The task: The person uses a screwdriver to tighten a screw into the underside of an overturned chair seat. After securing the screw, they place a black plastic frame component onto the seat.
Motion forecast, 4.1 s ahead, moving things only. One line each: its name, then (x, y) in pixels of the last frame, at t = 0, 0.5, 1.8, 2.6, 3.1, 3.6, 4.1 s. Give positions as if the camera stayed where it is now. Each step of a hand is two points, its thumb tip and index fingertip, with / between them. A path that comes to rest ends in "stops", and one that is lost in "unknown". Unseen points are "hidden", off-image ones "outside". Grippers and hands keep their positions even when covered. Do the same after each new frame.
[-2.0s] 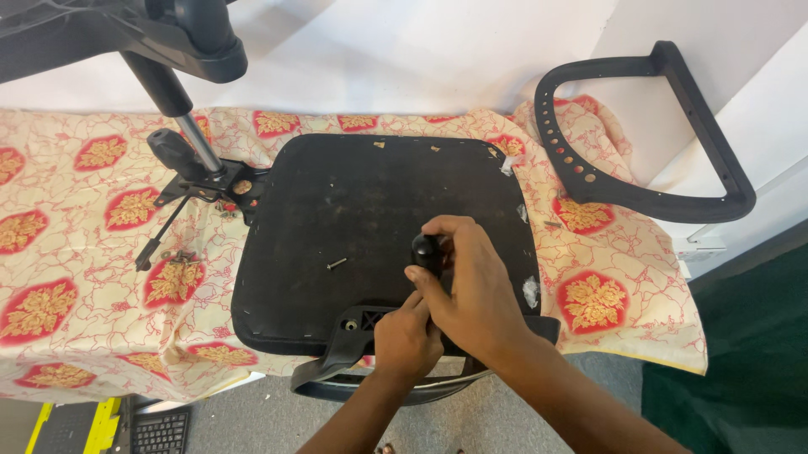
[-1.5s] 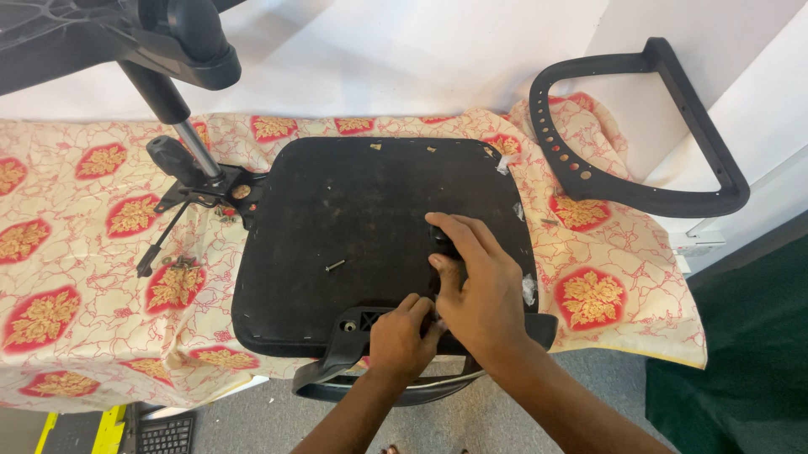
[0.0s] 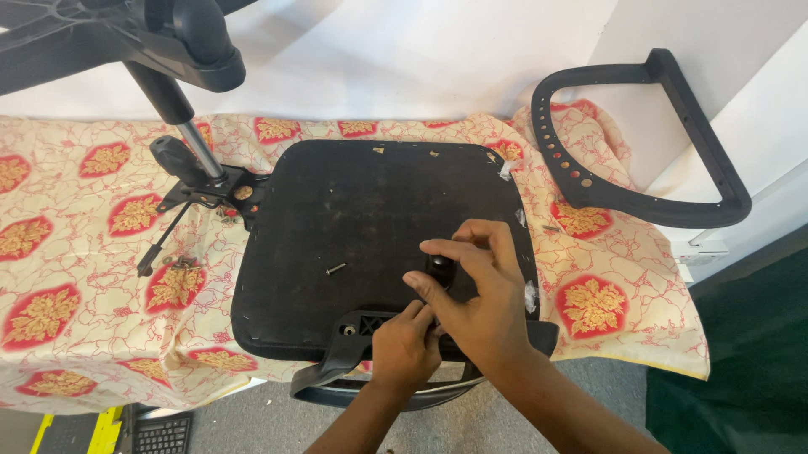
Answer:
left hand: (438, 328)/(436, 319) (447, 332)/(436, 328) (439, 324)/(427, 325) (447, 331)/(439, 320) (447, 331)/(436, 324) (447, 337)/(438, 327) (450, 340)/(442, 325)
right hand: (411, 276)/(427, 245) (409, 290)/(423, 258) (434, 263)/(426, 225) (407, 275)/(418, 238) (415, 276)/(424, 236) (419, 271)/(421, 233) (434, 255)/(428, 223)

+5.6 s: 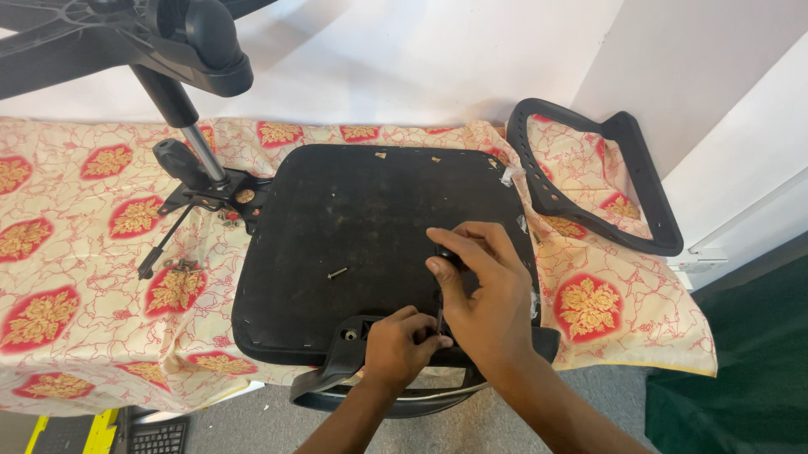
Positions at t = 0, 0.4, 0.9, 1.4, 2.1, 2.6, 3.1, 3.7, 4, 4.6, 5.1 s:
black-handled screwdriver: (446, 265) (443, 269) (437, 273) (433, 282) (440, 273) (446, 273) (449, 269) (453, 263) (447, 277) stops
right hand: (430, 259)/(435, 231) (421, 270)/(436, 241) (411, 279)/(425, 245) (413, 281)/(425, 251) (425, 270)/(426, 244) (426, 268)/(435, 241) (430, 259)/(435, 237) (446, 268)/(450, 227) (425, 282)/(441, 250) (440, 271)/(444, 244) (438, 270)/(440, 244)

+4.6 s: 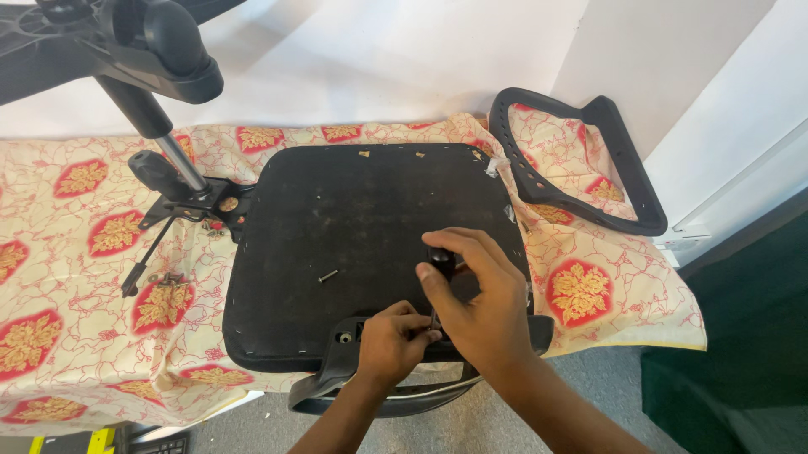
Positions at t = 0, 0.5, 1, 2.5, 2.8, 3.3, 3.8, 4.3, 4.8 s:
black-handled screwdriver: (441, 269) (437, 270) (434, 263) (427, 271) (431, 269) (418, 272) (425, 285) (422, 274) (437, 264)
right hand: (427, 266)/(430, 238) (425, 265)/(426, 238) (425, 263)/(422, 232) (407, 270)/(412, 245) (418, 270)/(420, 238) (416, 273)/(407, 238) (402, 285)/(403, 262) (411, 280)/(410, 244) (433, 265)/(429, 231)

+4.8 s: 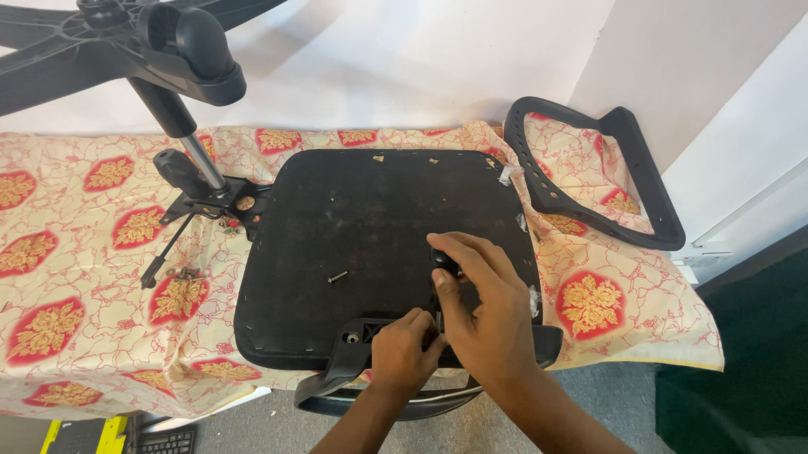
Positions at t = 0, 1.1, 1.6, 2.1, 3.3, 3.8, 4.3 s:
right hand: (439, 270)/(436, 236) (420, 271)/(428, 250) (423, 274)/(434, 250) (412, 276)/(428, 247) (425, 260)/(437, 241) (412, 278)/(430, 254) (445, 262)/(448, 234)

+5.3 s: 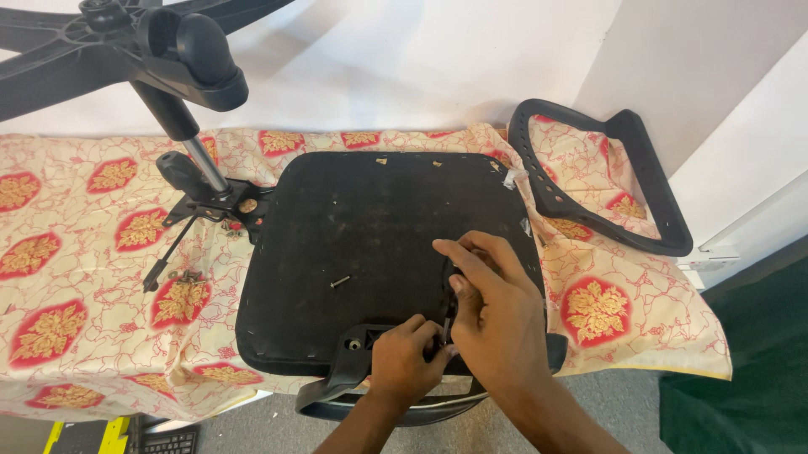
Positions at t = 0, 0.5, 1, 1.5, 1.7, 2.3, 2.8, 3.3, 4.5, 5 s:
right hand: (455, 279)/(440, 244) (456, 268)/(448, 237) (425, 284)/(427, 252) (421, 285)/(433, 251) (451, 278)/(449, 244) (467, 269)/(476, 238) (440, 278)/(441, 257) (424, 291)/(440, 263) (424, 285)/(438, 245) (425, 285)/(439, 245)

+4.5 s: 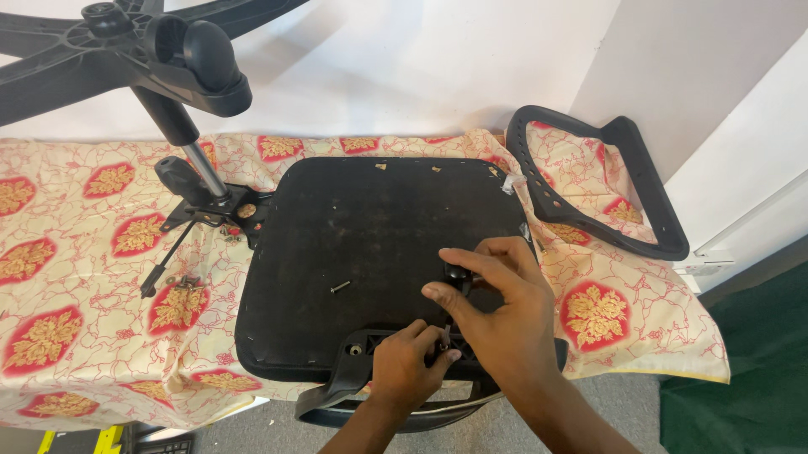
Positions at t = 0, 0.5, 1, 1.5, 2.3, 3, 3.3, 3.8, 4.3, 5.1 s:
black-handled screwdriver: (456, 282) (456, 283) (456, 279) (458, 282) (442, 297) (456, 286) (464, 282) (445, 280) (454, 282) (459, 277)
left hand: (459, 357)/(442, 347) (458, 357)/(442, 346) (454, 348)/(440, 344) (453, 352)/(443, 338) (446, 349)/(440, 348) (455, 346)/(442, 337) (444, 349)/(449, 341) (441, 343)/(438, 334) (451, 350)/(449, 340) (453, 347)/(442, 341)
right hand: (430, 288)/(444, 248) (431, 288)/(445, 248) (448, 285)/(446, 243) (449, 280)/(450, 249) (440, 297)/(427, 278) (456, 276)/(451, 249) (442, 276)/(452, 250) (436, 284)/(438, 251) (438, 277)/(445, 249) (442, 271)/(445, 245)

